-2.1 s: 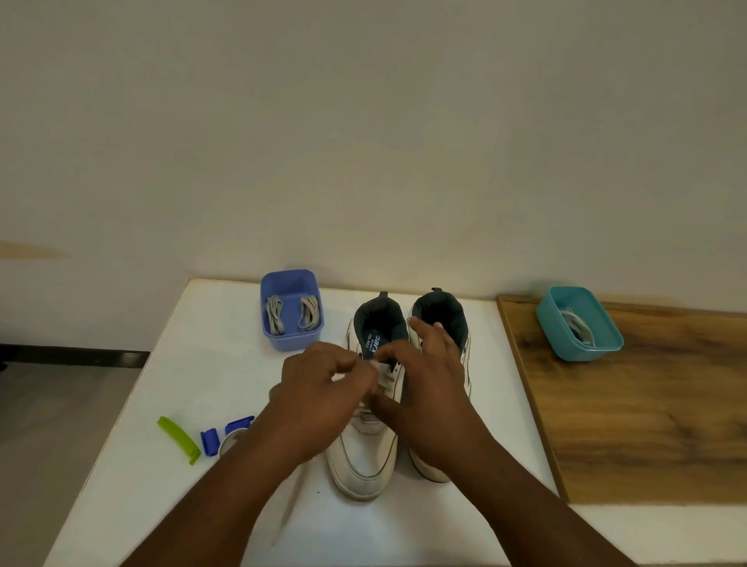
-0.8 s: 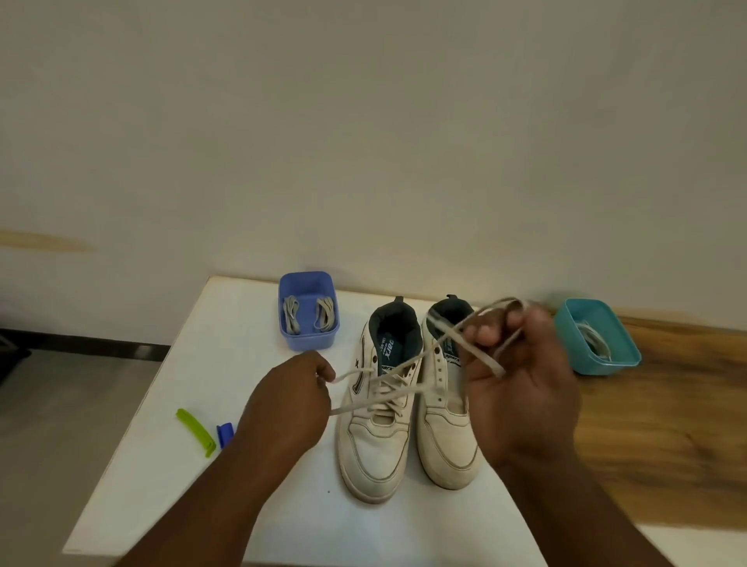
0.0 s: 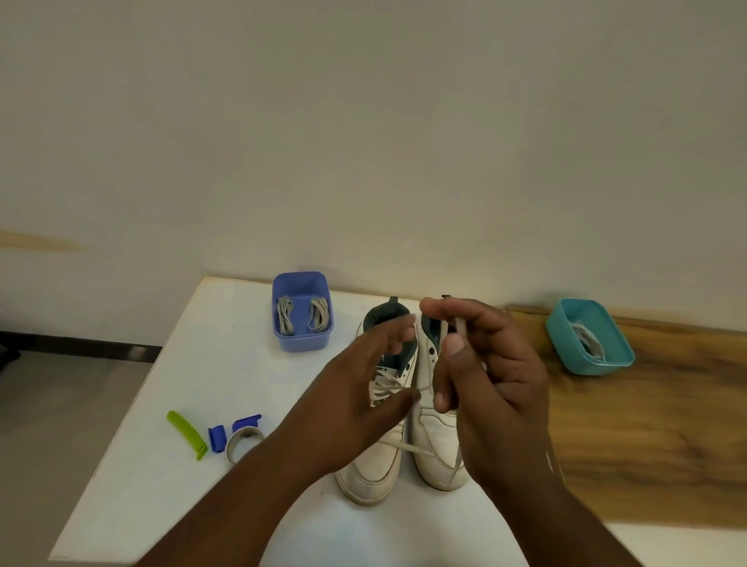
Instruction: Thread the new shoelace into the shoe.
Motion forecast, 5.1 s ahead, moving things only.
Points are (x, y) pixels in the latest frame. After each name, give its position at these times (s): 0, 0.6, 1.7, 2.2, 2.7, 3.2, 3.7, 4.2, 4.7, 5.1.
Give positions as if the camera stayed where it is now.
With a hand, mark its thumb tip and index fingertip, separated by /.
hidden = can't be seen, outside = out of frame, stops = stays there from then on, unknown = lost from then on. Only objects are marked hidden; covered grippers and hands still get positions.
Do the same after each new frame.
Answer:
left hand: (422, 396)/(412, 326) (345, 435)/(361, 435) (347, 444)/(350, 433) (321, 398)/(341, 370) (319, 345)/(340, 335) (324, 372)/(320, 323) (382, 349)/(390, 343) (386, 354)/(389, 350) (387, 355)/(389, 350) (381, 363)/(382, 361)
right hand: (456, 333)/(445, 303) (485, 340)/(481, 288) (468, 347)/(477, 285) (453, 352)/(457, 300) (420, 355)/(410, 351) (442, 344)/(431, 342) (424, 356)/(418, 338) (414, 375)/(403, 353) (414, 378)/(404, 360) (411, 379)/(403, 360)

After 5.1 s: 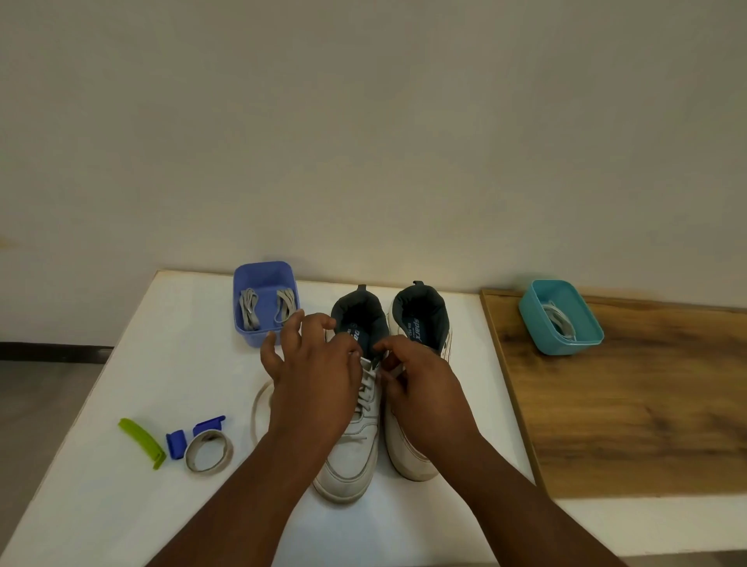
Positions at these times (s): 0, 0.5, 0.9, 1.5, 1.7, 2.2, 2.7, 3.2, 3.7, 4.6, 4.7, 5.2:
left hand: (349, 354)/(350, 352) (356, 354)/(361, 352) (365, 354)/(367, 353) (383, 386)/(362, 347) (374, 388)/(360, 345) (384, 389)/(361, 340) (380, 391)/(360, 340) (386, 398)/(366, 343) (350, 380)/(329, 357) (315, 331)/(324, 316) (328, 380)/(335, 355) (349, 417)/(350, 397)
right hand: (381, 370)/(372, 350) (380, 371)/(372, 352) (382, 365)/(384, 340) (386, 360)/(381, 365) (475, 309)/(457, 313) (383, 361)/(377, 363) (417, 325)/(409, 326) (605, 277)/(590, 273) (387, 350)/(388, 312) (393, 356)/(385, 326) (392, 355)/(388, 325) (399, 352)/(396, 341)

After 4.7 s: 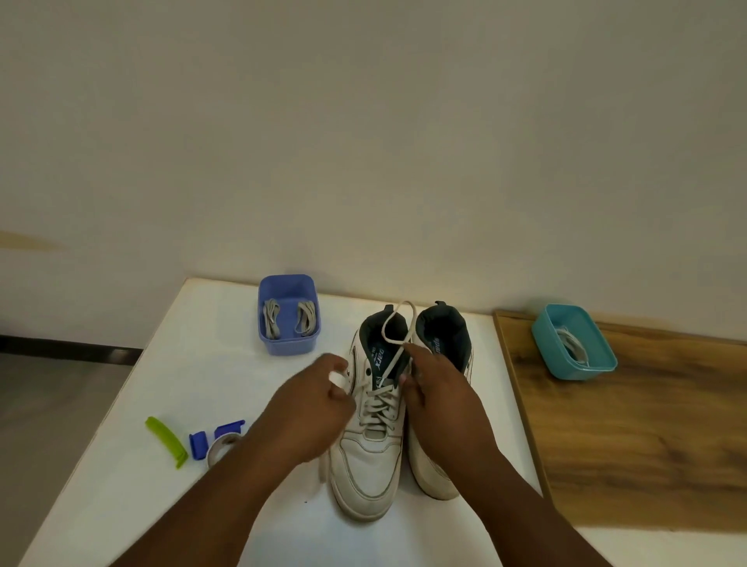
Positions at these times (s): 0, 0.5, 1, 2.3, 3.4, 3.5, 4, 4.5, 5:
left hand: (347, 391)/(354, 367) (366, 428)/(366, 408) (404, 379)/(414, 355) (326, 326)/(326, 275) (321, 355)/(319, 344) (335, 362)/(300, 330) (376, 354)/(380, 354) (374, 357)/(375, 353) (387, 373)/(386, 367)
right hand: (408, 370)/(405, 340) (414, 367)/(411, 357) (428, 349)/(414, 355) (410, 410)/(439, 414) (411, 367)/(401, 366) (416, 359)/(407, 360) (400, 376)/(397, 362) (448, 387)/(448, 380) (411, 375)/(401, 375)

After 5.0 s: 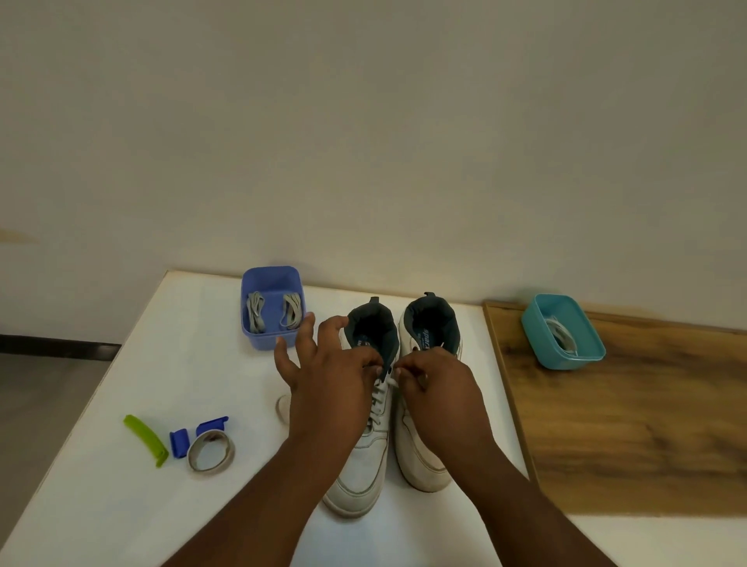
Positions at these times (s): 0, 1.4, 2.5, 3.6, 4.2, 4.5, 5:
white shoelace: (379, 389) (378, 380) (388, 378) (367, 388) (357, 397) (360, 397) (352, 389)
left hand: (375, 366)/(374, 360) (387, 392)/(367, 346) (393, 377)/(383, 335) (176, 278)/(214, 288) (361, 324)/(392, 325) (351, 328)/(365, 330) (341, 338)/(340, 370)
right hand: (400, 368)/(389, 368) (430, 365)/(423, 362) (417, 399)/(427, 410) (388, 410)/(412, 439) (358, 362)/(343, 353) (363, 356)/(355, 354) (356, 362)/(349, 354)

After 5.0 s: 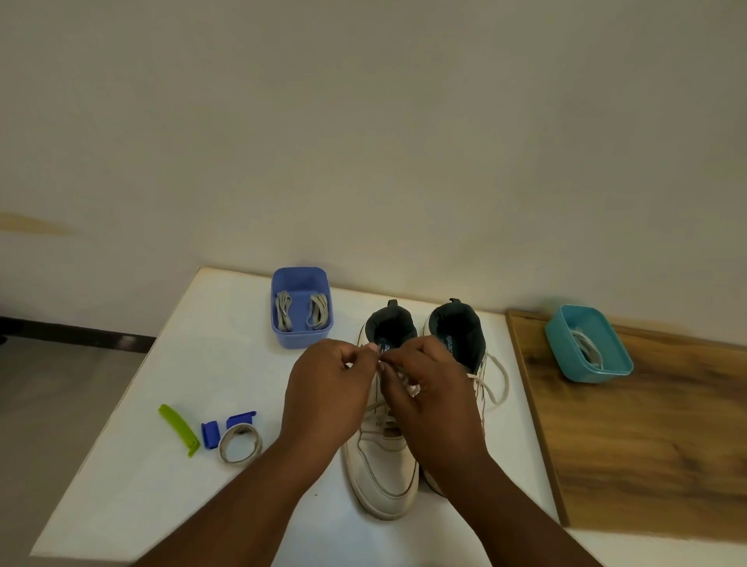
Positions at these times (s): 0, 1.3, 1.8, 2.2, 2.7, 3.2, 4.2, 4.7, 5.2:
white shoelace: (379, 392) (383, 396) (390, 390) (392, 386) (393, 388) (387, 386) (396, 384) (356, 388) (397, 394)
left hand: (370, 341)/(369, 372) (358, 351)/(361, 359) (375, 365)/(368, 355) (267, 301)/(281, 310) (381, 364)/(375, 366) (355, 355)/(359, 355) (378, 389)/(377, 411) (396, 457)/(404, 460) (396, 398)/(395, 395)
right hand: (384, 365)/(377, 357) (395, 366)/(388, 361) (420, 370)/(403, 348) (422, 380)/(407, 351) (422, 375)/(420, 372) (412, 366)/(408, 371) (460, 344)/(463, 371) (378, 393)/(348, 350) (407, 382)/(406, 407)

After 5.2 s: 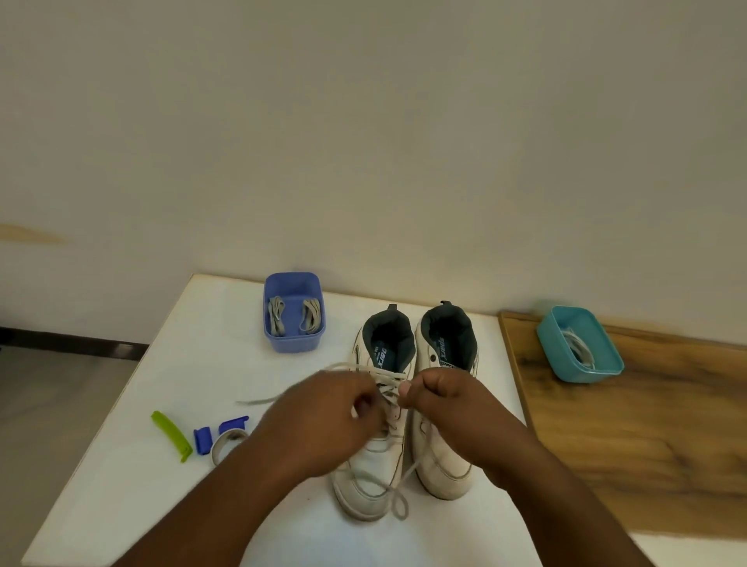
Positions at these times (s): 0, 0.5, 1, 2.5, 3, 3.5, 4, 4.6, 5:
white shoelace: (389, 395) (387, 382) (386, 385) (387, 391) (382, 386) (383, 388) (385, 386) stops
left hand: (387, 399)/(387, 397) (382, 366)/(382, 361) (382, 368)/(382, 371) (380, 375)/(378, 382) (345, 366)/(340, 382) (345, 355)/(366, 351) (368, 355)/(375, 341) (383, 366)/(390, 359) (372, 347)/(381, 345)
right hand: (399, 384)/(398, 408) (445, 349)/(440, 348) (393, 388)/(393, 370) (397, 390)/(401, 393) (453, 394)/(462, 403) (422, 375)/(412, 364) (414, 368)/(404, 356) (399, 367)/(392, 362) (422, 358)/(405, 353)

